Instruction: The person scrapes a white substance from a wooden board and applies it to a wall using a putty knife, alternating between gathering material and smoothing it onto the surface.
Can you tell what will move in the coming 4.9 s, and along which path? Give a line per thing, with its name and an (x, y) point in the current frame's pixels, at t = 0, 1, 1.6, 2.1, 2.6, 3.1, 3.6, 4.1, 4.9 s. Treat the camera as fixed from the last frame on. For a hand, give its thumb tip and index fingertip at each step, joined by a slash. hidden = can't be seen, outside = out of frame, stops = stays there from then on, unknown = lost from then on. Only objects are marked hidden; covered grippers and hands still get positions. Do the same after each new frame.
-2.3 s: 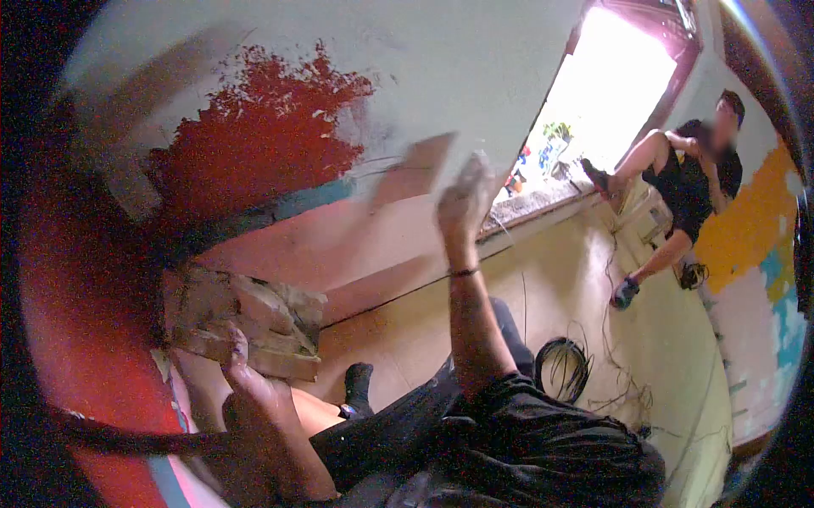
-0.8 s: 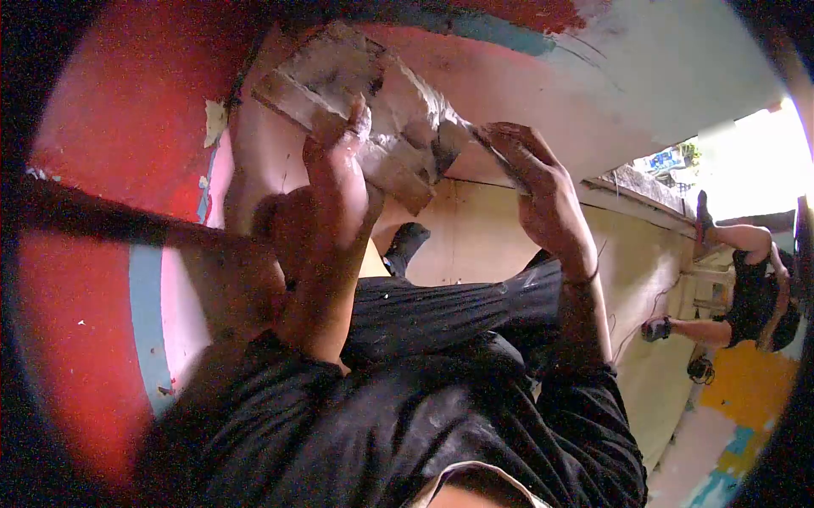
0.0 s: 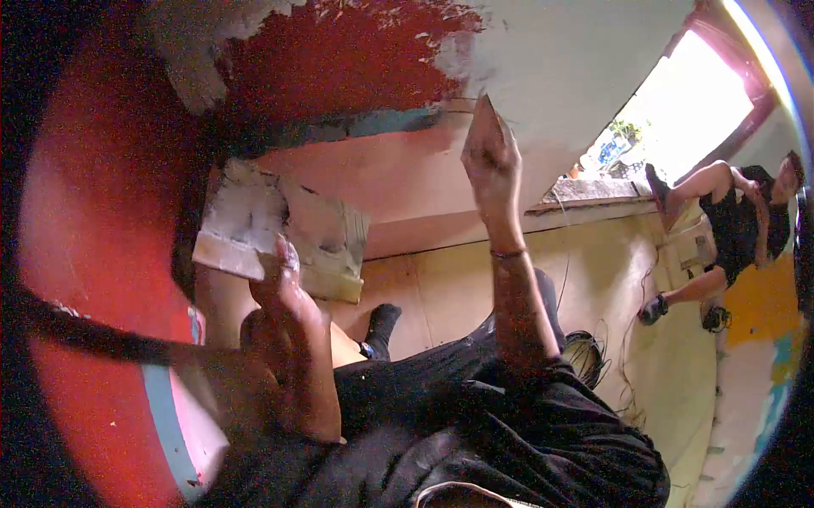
wooden-handled putty board: (281, 234) (281, 237) (287, 234) (283, 236) (289, 234) (301, 233) (329, 237) (315, 239) (315, 240)
flat metal putty knife: (487, 131) (399, 124) (421, 131) (495, 133) (410, 194) (400, 247) (397, 271) (507, 152) (529, 129)
left hand: (283, 239)/(272, 238) (278, 269)/(269, 252) (278, 260)/(279, 248) (286, 274)/(272, 250) (288, 268)/(280, 244) (299, 236)/(302, 232) (327, 233)/(327, 249) (302, 247)/(295, 231) (293, 252)/(289, 238)
right hand: (475, 136)/(475, 113) (397, 150)/(403, 112) (409, 152)/(426, 123) (471, 150)/(496, 122) (413, 219)/(407, 192) (419, 255)/(389, 238) (427, 274)/(392, 269) (501, 167)/(493, 145) (509, 128)/(529, 113)

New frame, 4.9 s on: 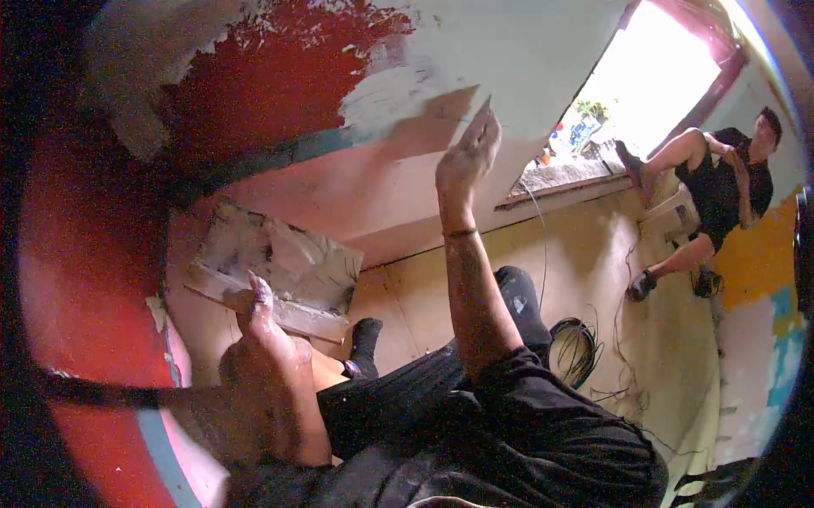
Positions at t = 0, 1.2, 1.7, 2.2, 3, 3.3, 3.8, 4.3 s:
flat metal putty knife: (478, 126) (409, 191) (327, 147) (352, 84) (366, 265) (346, 276) (367, 301) (464, 134)
left hand: (254, 286)/(250, 272) (239, 294)/(233, 275) (242, 305)/(236, 286) (242, 302)/(235, 282) (256, 268)/(257, 261) (274, 266)/(262, 257) (274, 269)/(280, 273) (249, 289)/(250, 271)
right hand: (457, 128)/(476, 109) (397, 202)/(401, 167) (338, 177)/(337, 140) (345, 103)/(380, 77) (394, 270)/(353, 263) (377, 278)/(333, 277) (396, 294)/(369, 293) (444, 143)/(457, 123)

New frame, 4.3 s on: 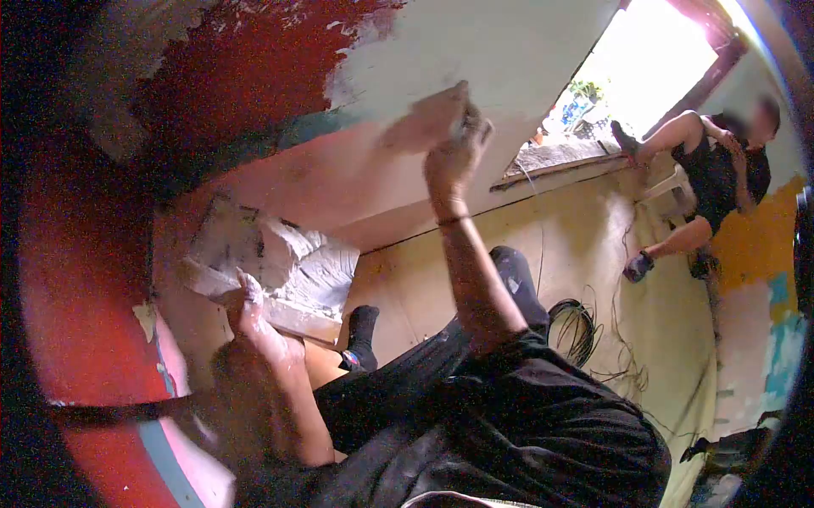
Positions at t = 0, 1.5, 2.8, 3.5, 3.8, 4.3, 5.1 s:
flat metal putty knife: (463, 114) (440, 143) (384, 165) (429, 168) (452, 99) (444, 142) (455, 100)
right hand: (442, 123)/(456, 103) (425, 158)/(432, 135) (389, 185)/(387, 144) (415, 168)/(423, 144) (420, 100)/(439, 92) (433, 155)/(446, 115) (435, 110)/(459, 85)

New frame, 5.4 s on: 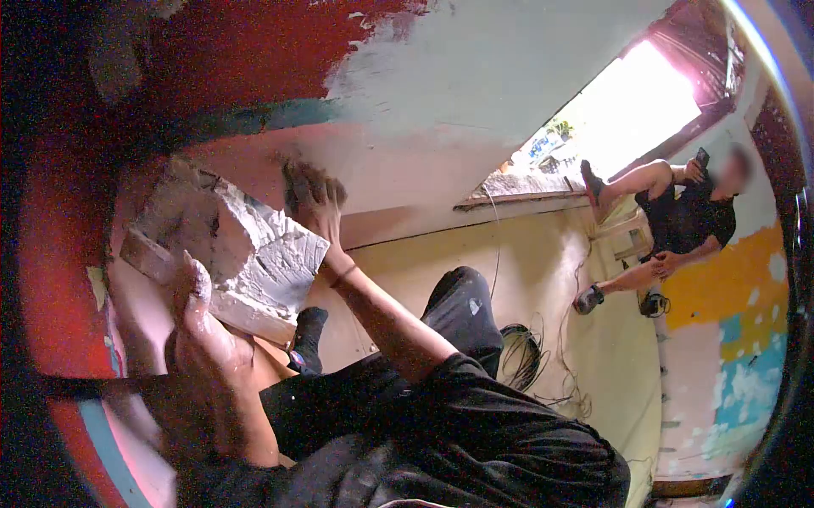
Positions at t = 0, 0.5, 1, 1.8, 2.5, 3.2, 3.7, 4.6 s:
wooden-handled putty board: (225, 249) (226, 253) (229, 254) (223, 251) (250, 242) (256, 247) (261, 249) (336, 237)
flat metal putty knife: (303, 185) (420, 125) (446, 111) (366, 242) (370, 251) (325, 254) (322, 257) (397, 257)
left hand: (193, 270)/(194, 251) (194, 279)/(192, 258) (197, 277)/(192, 254) (201, 256)/(203, 241) (247, 247)/(251, 238) (254, 251)/(263, 235) (259, 264)/(252, 250) (334, 252)/(343, 248)
right hand: (314, 201)/(311, 165) (402, 126)/(424, 115) (420, 133)/(456, 103) (391, 245)/(375, 222) (372, 275)/(397, 223) (331, 267)/(327, 231) (328, 269)/(324, 233) (396, 259)/(397, 234)

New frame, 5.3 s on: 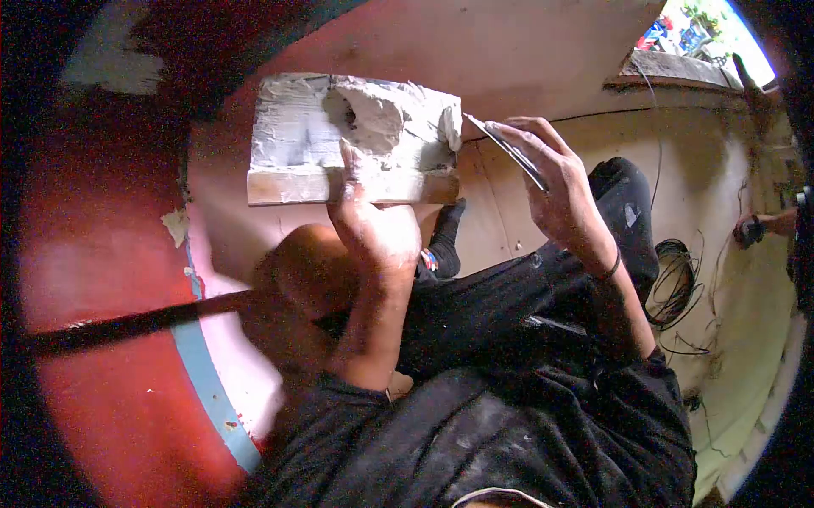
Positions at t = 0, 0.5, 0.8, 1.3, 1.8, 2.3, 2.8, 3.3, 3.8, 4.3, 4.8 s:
wooden-handled putty board: (355, 140) (334, 153) (335, 153) (353, 147) (349, 149) (301, 185) (300, 182) (291, 183) (288, 188) (294, 190) (298, 188)
flat metal putty knife: (506, 152) (442, 178) (453, 184) (473, 152) (447, 188) (516, 82) outside outside outside (387, 9) outside
left hand: (346, 157)/(356, 133) (344, 168)/(344, 156) (336, 162)/(340, 156) (364, 167)/(368, 158) (355, 165)/(365, 162) (296, 219)/(294, 195) (276, 210)/(286, 196) (264, 214)/(277, 196) (264, 220)/(274, 195) stops
right hand: (533, 172)/(498, 128) (458, 186)/(429, 168) (480, 188)/(439, 181) (495, 163)/(456, 141) (474, 194)/(432, 179) (534, 94)/(522, 59) outside outside outside (420, 27)/outside outside

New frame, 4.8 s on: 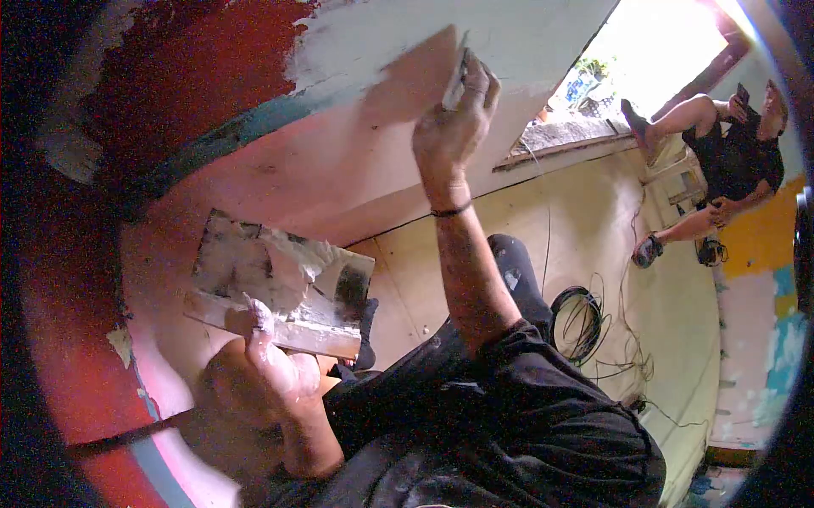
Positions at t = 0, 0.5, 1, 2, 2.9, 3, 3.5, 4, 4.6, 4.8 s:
wooden-handled putty board: (280, 284) (268, 285) (263, 289) (275, 295) (284, 295) (282, 295) (275, 295) (282, 293) (282, 294) (283, 287)
flat metal putty knife: (457, 71) (430, 116) (330, 138) (500, 85) (471, 75) (422, 80) (512, 108) (361, 170) (350, 102) (397, 177)
left hand: (256, 316)/(251, 294) (243, 323)/(242, 295) (240, 324)/(235, 298) (242, 318)/(244, 296) (246, 316)/(255, 291) (247, 315)/(253, 293) (236, 316)/(234, 295) (245, 309)/(250, 292) (243, 308)/(246, 283) (248, 303)/(251, 282)
right hand: (443, 89)/(466, 58) (409, 137)/(429, 99) (340, 152)/(353, 109) (481, 91)/(503, 74) (451, 77)/(480, 68) (408, 93)/(435, 73) (492, 105)/(509, 95) (361, 178)/(370, 147) (354, 123)/(384, 91) (417, 175)/(396, 166)

